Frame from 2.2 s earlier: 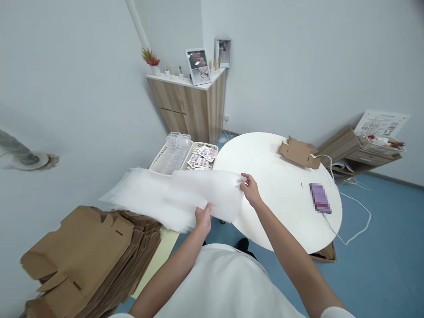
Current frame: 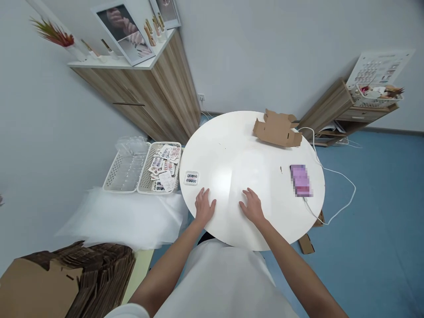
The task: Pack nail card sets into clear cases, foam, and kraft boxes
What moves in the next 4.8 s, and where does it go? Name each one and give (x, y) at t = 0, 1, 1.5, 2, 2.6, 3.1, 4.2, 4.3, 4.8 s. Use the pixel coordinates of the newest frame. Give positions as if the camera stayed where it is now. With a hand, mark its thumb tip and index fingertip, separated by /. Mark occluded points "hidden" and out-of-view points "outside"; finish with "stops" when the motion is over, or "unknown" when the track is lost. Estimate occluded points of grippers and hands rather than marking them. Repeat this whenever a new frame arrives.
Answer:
white foam sheet: (229, 190) (229, 190) (229, 190) (251, 199) (252, 198) (252, 202) (250, 198) (251, 202) (251, 202)
clear case with nail card: (192, 178) (210, 185) (255, 204) (263, 214) (263, 214) (263, 214) hidden hidden hidden
left hand: (214, 200)/(209, 190) (206, 196)/(207, 185) (243, 210)/(246, 200) (240, 225)/(242, 216) (236, 221)/(240, 220) (239, 216)/(239, 210) (247, 221)/(250, 210) (248, 224)/(249, 214) (249, 212)/(245, 213)
right hand: (243, 203)/(243, 192) (218, 199)/(218, 188) (258, 216)/(255, 203) (257, 231)/(255, 222) (260, 221)/(257, 222) (269, 219)/(263, 219) (254, 220)/(252, 212) (255, 224)/(254, 215) (256, 211)/(256, 211)

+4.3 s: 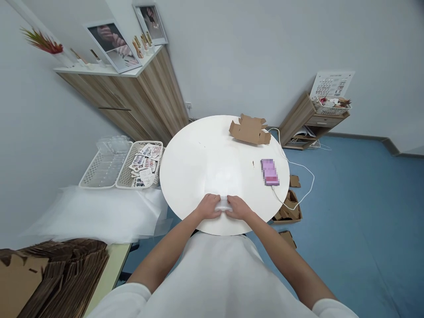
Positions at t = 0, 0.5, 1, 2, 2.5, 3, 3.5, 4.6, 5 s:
white foam sheet: (223, 191) (223, 192) (223, 193) (225, 194) (223, 194) (224, 193) (220, 192) (209, 189) (215, 188)
left hand: (220, 211)/(222, 202) (221, 199)/(219, 202) (211, 193)/(207, 194) (222, 201)/(220, 202) (209, 192)/(206, 185) (224, 208)/(227, 197) (223, 210)/(225, 195) (196, 198)/(196, 195) (207, 206)/(211, 204)
right hand: (227, 211)/(227, 204) (228, 199)/(229, 200) (239, 194)/(238, 189) (230, 202)/(232, 203) (240, 194)/(245, 186) (237, 198)/(240, 194) (227, 197)/(226, 194) (209, 203)/(212, 192) (213, 197)/(211, 193)

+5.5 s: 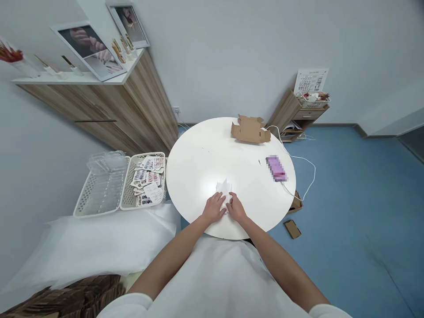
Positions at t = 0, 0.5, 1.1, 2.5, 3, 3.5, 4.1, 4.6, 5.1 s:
white foam sheet: (225, 192) (223, 195) (221, 204) (224, 202) (208, 191) (184, 173) stops
left hand: (225, 209)/(227, 198) (225, 213)/(228, 200) (218, 213)/(218, 209) (218, 209)/(212, 206) (202, 198)/(201, 195) (181, 184)/(177, 176) (180, 184)/(175, 176) (188, 216)/(188, 211) (104, 314)/(101, 304)
right hand: (229, 204)/(229, 195) (225, 216)/(223, 197) (223, 210)/(224, 209) (231, 215)/(229, 206) (214, 202)/(212, 195) (189, 181)/(188, 175) (187, 185)/(188, 174) (199, 209)/(198, 196) (146, 253)/(138, 241)

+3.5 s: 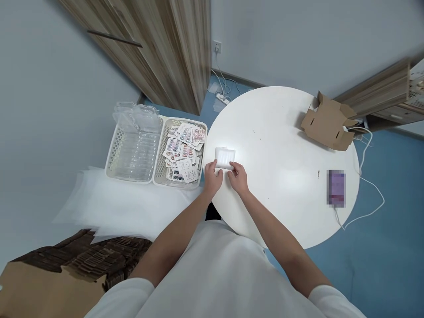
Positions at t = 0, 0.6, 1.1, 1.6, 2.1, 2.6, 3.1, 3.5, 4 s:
kraft cardboard box: (50, 292) (50, 292) (50, 292) (50, 292) (79, 282) (57, 293) (53, 305) (66, 301) (90, 301)
left hand: (220, 171)/(217, 160) (219, 172)/(215, 159) (225, 214)/(224, 206) (147, 298)/(143, 285) outside outside outside outside outside
right hand: (231, 172)/(230, 163) (228, 176)/(232, 163) (236, 208)/(238, 194) (185, 251)/(177, 236) (99, 278)/(91, 268) outside/(44, 305) outside/(86, 307) outside/(97, 294) unknown

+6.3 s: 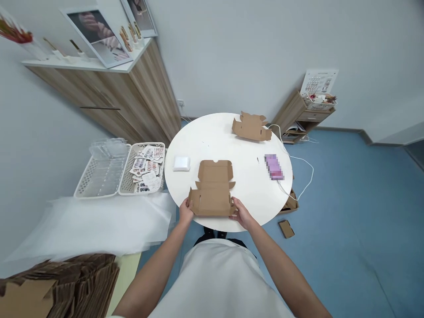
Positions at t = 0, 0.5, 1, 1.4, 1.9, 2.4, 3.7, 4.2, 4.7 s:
kraft cardboard box: (214, 188) (229, 190) (233, 184) (235, 180) (229, 176) (229, 179) (220, 186) stops
left hand: (193, 200)/(192, 197) (208, 197)/(206, 191) (219, 206)/(227, 201) (222, 205)/(230, 201) (231, 201)/(226, 176) (229, 202)/(226, 177) (203, 193)/(204, 193) (205, 196)/(202, 188) (213, 210)/(208, 183)
right hand: (235, 199)/(230, 198) (249, 201)/(247, 197) (254, 192)/(252, 187) (249, 172)/(247, 168) (245, 175)/(240, 170) (241, 201)/(236, 178) (228, 214)/(226, 188) (227, 213)/(227, 187) (229, 207)/(233, 185)

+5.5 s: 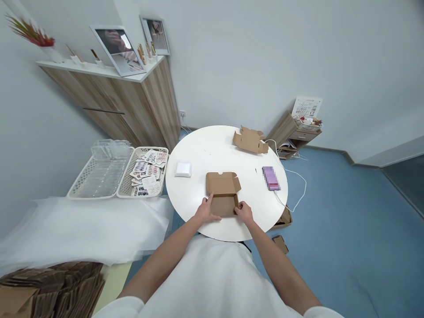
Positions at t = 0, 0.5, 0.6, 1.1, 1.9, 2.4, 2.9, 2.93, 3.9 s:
white foam sheet: (183, 169) (183, 169) (183, 169) (183, 169) (183, 169) (184, 169) (186, 174) (186, 175) (232, 194)
kraft cardboard box: (223, 194) (225, 193) (226, 193) (232, 189) (232, 183) stops
left hand: (221, 219)/(212, 193) (211, 215)/(211, 202) (212, 214)/(212, 202) (218, 209)/(216, 198) (189, 196)/(182, 191) (177, 172)/(171, 169) (180, 177)/(178, 174) (180, 179)/(179, 175) (226, 199)/(226, 192)
right hand: (237, 208)/(238, 208) (237, 209)/(238, 207) (237, 207)/(239, 207) (243, 209)/(244, 201) (231, 203)/(233, 194) (193, 172)/(197, 170) (191, 178)/(194, 174) (191, 179)/(194, 175) (239, 201)/(238, 195)

